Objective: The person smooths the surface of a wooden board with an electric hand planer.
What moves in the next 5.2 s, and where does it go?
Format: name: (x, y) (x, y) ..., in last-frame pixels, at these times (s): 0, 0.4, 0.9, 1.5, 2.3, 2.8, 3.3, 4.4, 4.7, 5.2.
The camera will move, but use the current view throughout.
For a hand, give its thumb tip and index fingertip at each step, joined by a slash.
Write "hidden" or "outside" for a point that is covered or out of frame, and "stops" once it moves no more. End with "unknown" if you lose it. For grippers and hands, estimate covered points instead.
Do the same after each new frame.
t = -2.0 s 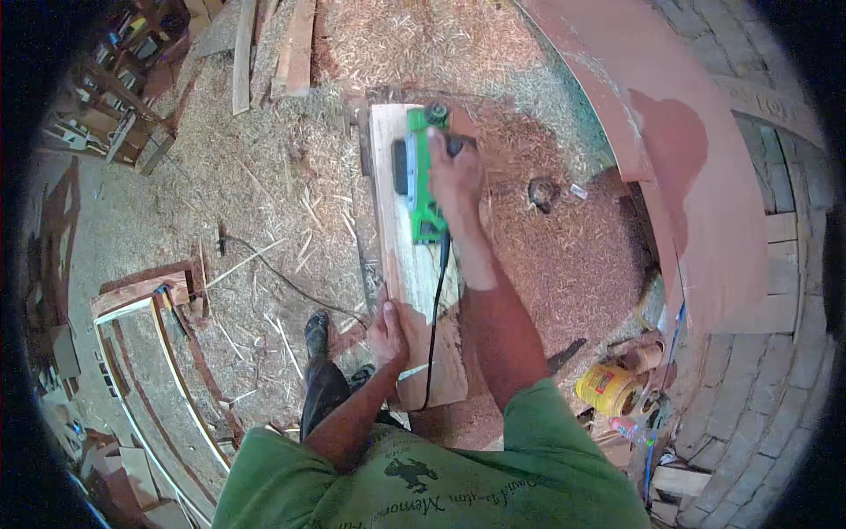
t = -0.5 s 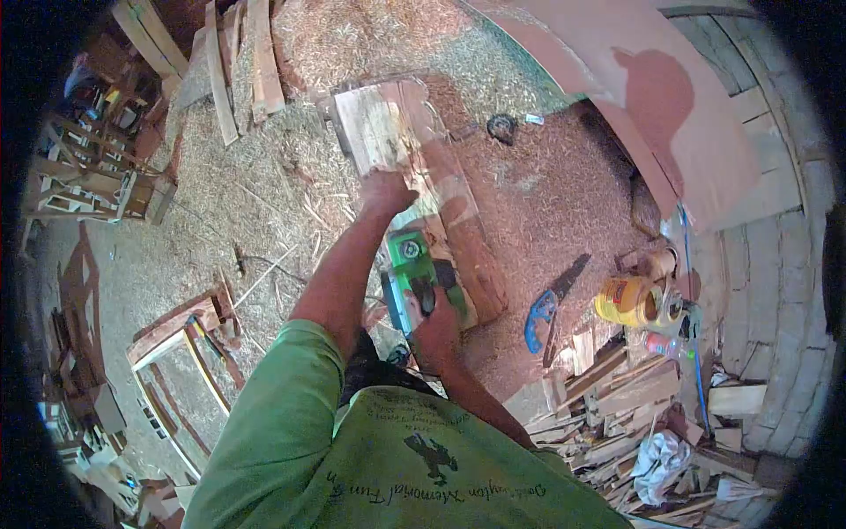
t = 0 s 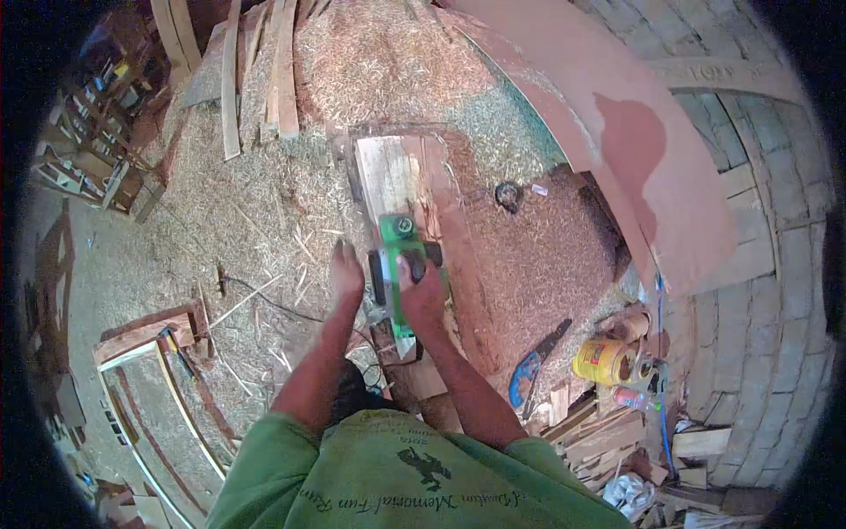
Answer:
green electric hand planer: (408, 272) (387, 203) (373, 140) (443, 418) (410, 276) (389, 188) (371, 137) (447, 279) (418, 170) (439, 246)
wide wooden board: (416, 251) (412, 256) (408, 265) (432, 292) (415, 253) (414, 255) (402, 251) (431, 251) (422, 240) (428, 272)
left hand: (351, 245)/(342, 240) (417, 362)/(391, 330) (416, 362)/(393, 332) (376, 291)/(389, 295) (354, 295)/(388, 308) (373, 310)/(390, 299) (374, 305)/(388, 306) (374, 269)/(384, 255) (386, 262)/(382, 257) (387, 263)/(390, 262)
right hand: (400, 261)/(417, 266) (385, 177)/(396, 189) (373, 102)/(380, 125) (439, 437)/(451, 429) (403, 271)/(422, 273) (381, 160)/(395, 172) (369, 100)/(381, 124) (440, 278)/(453, 277) (412, 136)/(427, 151) (439, 233)/(448, 234)

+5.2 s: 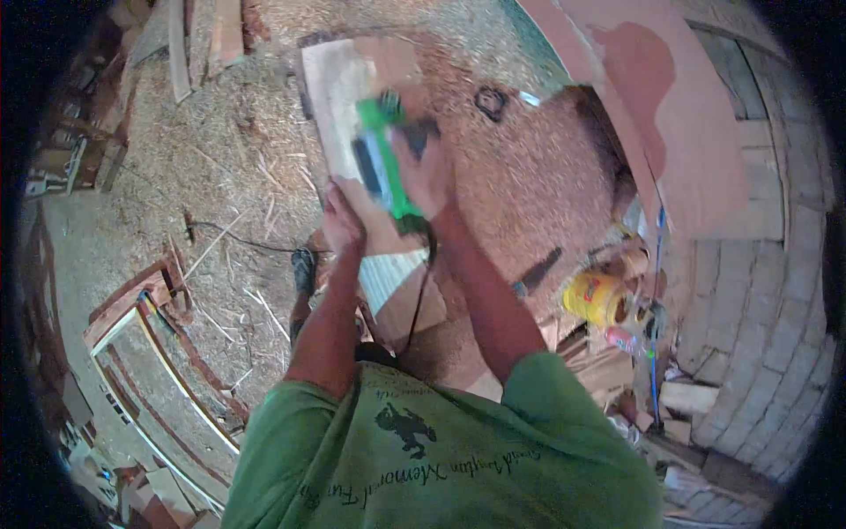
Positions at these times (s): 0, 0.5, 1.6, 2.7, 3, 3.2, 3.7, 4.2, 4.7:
green electric hand planer: (394, 159) (463, 315) (402, 88) (401, 94) (376, 39) (404, 122) (481, 306) (437, 120) (413, 66)
wide wooden board: (377, 192) (415, 203) (404, 186) (399, 161) (396, 156) (408, 188) (423, 196) (418, 163) (420, 181)
left hand: (334, 185)/(342, 182) (348, 183)/(343, 182) stops
right hand: (392, 142)/(407, 143) (461, 339)/(473, 329) (402, 45)/(414, 71) (394, 58)/(410, 74) outside/(382, 24) (402, 87)/(420, 105) (485, 328)/(501, 318) (438, 90)/(450, 104) (409, 25)/(419, 54)

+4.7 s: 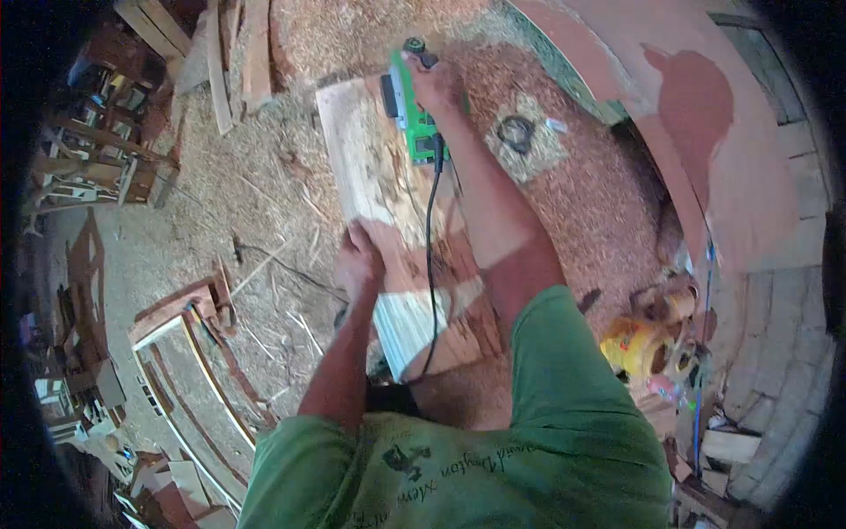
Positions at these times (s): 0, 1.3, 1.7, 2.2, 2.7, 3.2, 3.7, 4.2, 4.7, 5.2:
green electric hand planer: (416, 102) (403, 98) (430, 181) (497, 349) (445, 158) (418, 103) (463, 358) (391, 134) (402, 209) (434, 317)
right hand: (402, 60)/(424, 89) (392, 52)/(413, 77) (426, 156)/(448, 163) (500, 370)/(520, 361) (441, 125)/(457, 134) (405, 62)/(424, 85) (453, 386)/(473, 375) (373, 100)/(402, 110) (395, 190)/(420, 193) (423, 337)/(445, 329)

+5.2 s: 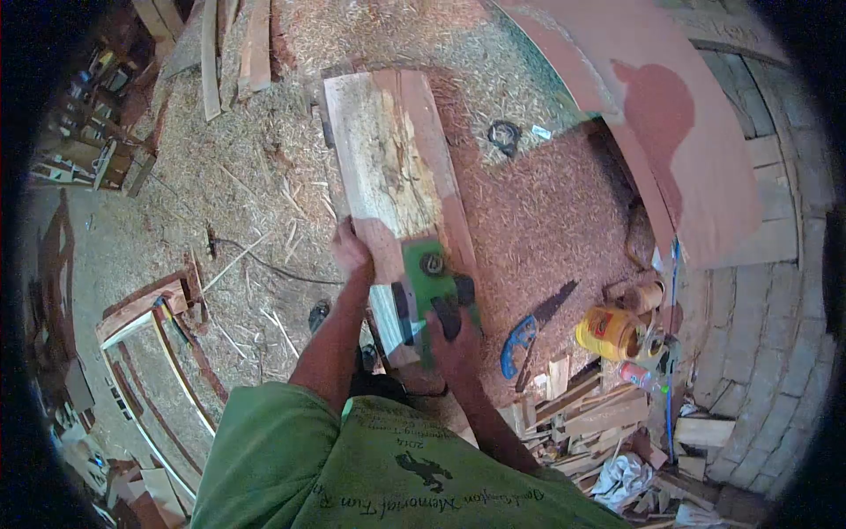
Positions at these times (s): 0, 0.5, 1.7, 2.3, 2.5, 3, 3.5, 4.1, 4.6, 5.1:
green electric hand planer: (436, 299) (372, 113) (440, 187) (423, 151) (484, 308) (472, 238) (422, 82) (464, 358) (407, 388) (369, 372)
left hand: (346, 221)/(354, 217) (344, 218)/(353, 217) (363, 203)/(360, 219) (364, 203)/(356, 219) (366, 203)/(356, 222) (367, 203)/(356, 218) (366, 200)/(358, 218) (368, 204)/(358, 221) (381, 353)/(383, 319) (377, 348)/(380, 319)
right hand: (427, 317)/(445, 311) (362, 73)/(387, 94) (433, 179)/(452, 185) (423, 121)/(435, 135) (484, 322)/(500, 311) (468, 239)/(481, 241) (417, 39)/(434, 62) (460, 360)/(479, 352) (427, 383)/(414, 365) outside

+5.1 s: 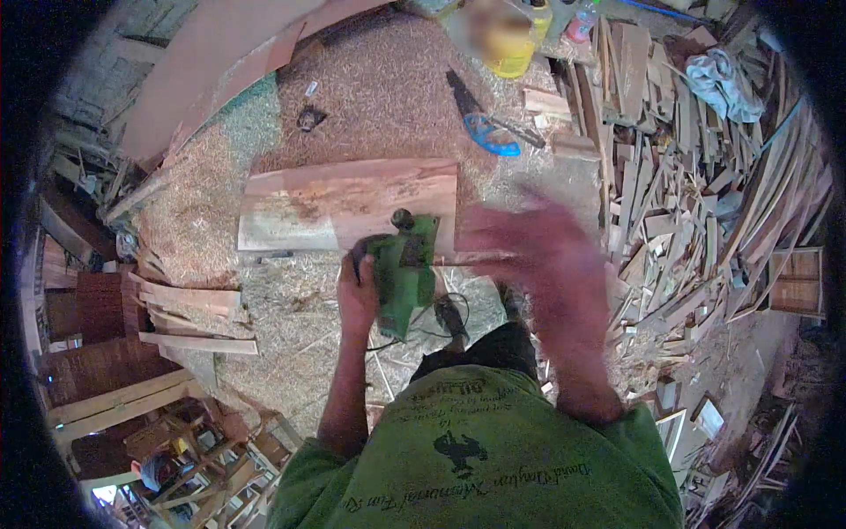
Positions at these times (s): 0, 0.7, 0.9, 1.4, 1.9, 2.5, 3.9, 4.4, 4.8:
green electric hand planer: (399, 271) (390, 265) (392, 264) (391, 267) (387, 267) (388, 265) (449, 282) (544, 215) (554, 217)
yellow pencil: hidden hidden (469, 274) (426, 236) (419, 229) (427, 235) (702, 175) (822, 275) hidden
left hand: (369, 256)/(362, 248) (358, 244)/(361, 243) (359, 245)/(362, 244) (361, 244)/(362, 242) (359, 241)/(357, 235) (364, 240)/(362, 238) (498, 289)/(490, 252) (561, 221)/(547, 188) (570, 235)/(554, 199)
right hand: (580, 269)/(521, 223) (546, 309)/(553, 284) (478, 284)/(478, 264) (437, 241)/(436, 235) (421, 230)/(423, 230) (434, 238)/(435, 236) (715, 192)/(702, 175) (809, 253)/(803, 262) (822, 222)/(815, 203)

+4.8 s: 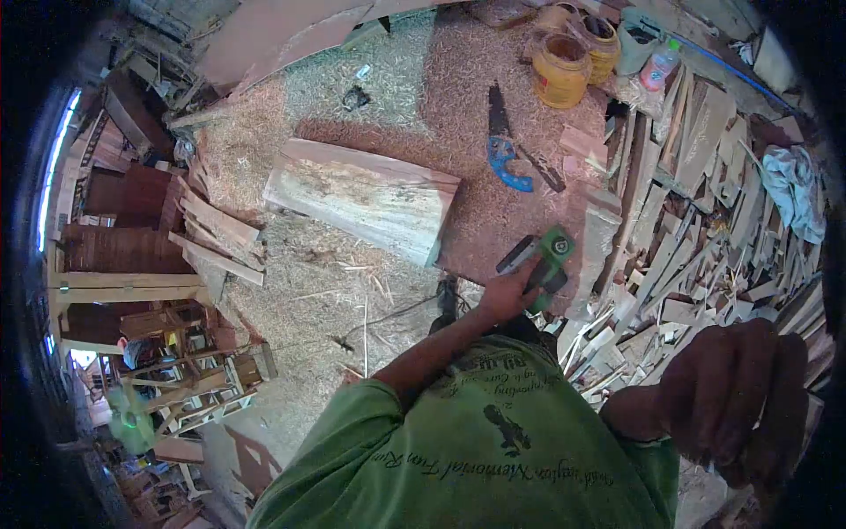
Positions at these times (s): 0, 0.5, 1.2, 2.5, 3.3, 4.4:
green electric hand planer: (542, 267) (526, 278) stops
wide wooden board: (364, 198) (364, 198) (353, 198) (349, 209) (368, 205) (364, 193)
left hand: (538, 293)/(534, 252) (377, 238)/(377, 249) (334, 200)/(340, 216) (314, 226)/(293, 193) (322, 202)/(339, 213) (300, 201)/(303, 210)
right hand: (745, 510)/(756, 476) (579, 267)/(500, 158) (392, 276)/(414, 221) (416, 168)/(448, 131) (443, 254)/(454, 251) (438, 214)/(444, 213)

